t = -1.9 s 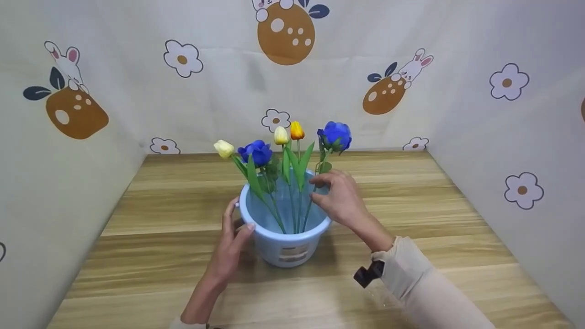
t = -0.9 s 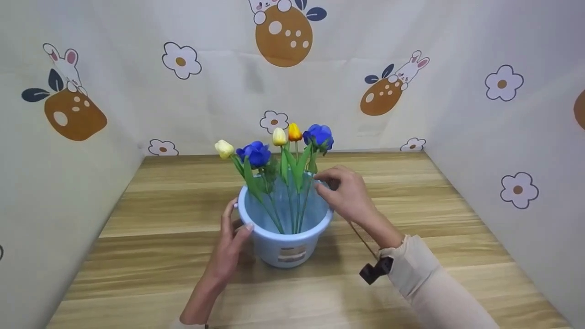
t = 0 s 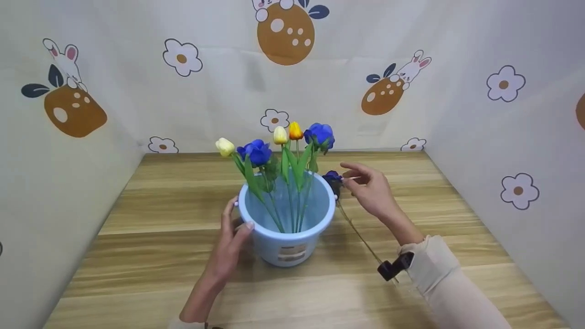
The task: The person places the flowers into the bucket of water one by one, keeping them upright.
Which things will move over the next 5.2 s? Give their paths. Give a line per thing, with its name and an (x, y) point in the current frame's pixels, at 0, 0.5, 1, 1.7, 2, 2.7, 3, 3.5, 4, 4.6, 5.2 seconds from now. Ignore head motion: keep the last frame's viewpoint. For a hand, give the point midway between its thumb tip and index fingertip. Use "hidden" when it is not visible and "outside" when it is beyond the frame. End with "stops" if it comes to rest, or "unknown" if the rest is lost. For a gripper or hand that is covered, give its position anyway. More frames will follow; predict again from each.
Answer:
dark blue rose: (344, 212) (344, 212) (344, 212) (344, 212) (344, 212) (341, 210) (340, 209) (346, 206) (350, 207) (353, 210) (358, 198)
right hand: (339, 176) (348, 185) (348, 196) (346, 209) (344, 215) (337, 224) (337, 226) (347, 220) (351, 220) (348, 220) (352, 212)

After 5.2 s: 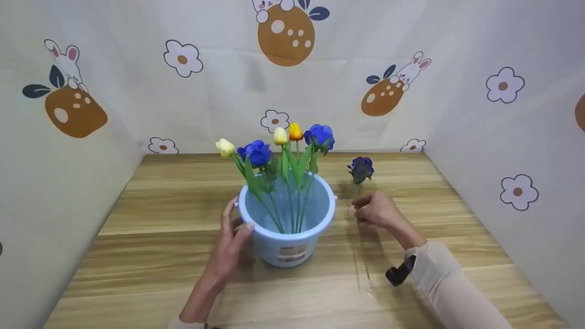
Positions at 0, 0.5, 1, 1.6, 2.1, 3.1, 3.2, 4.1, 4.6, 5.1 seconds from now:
dark blue rose: (358, 198) (361, 184) (363, 171) (361, 158) (359, 150) (339, 135) (341, 132) (317, 147) (291, 158) (271, 174)
right hand: (351, 213) (353, 198) (355, 184) (352, 165) (347, 156) (321, 152) (321, 151) (294, 176) (278, 194) (269, 209)

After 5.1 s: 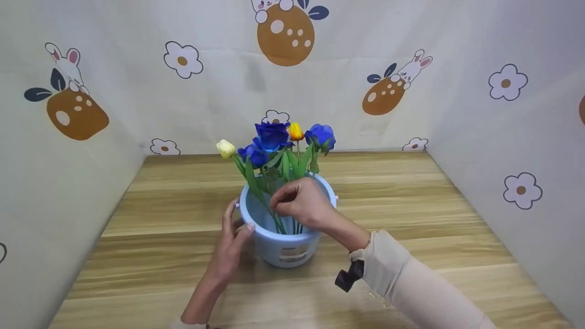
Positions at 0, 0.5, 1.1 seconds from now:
dark blue rose: (271, 175) (254, 181) (240, 185)
right hand: (270, 209) (259, 215) (251, 216)

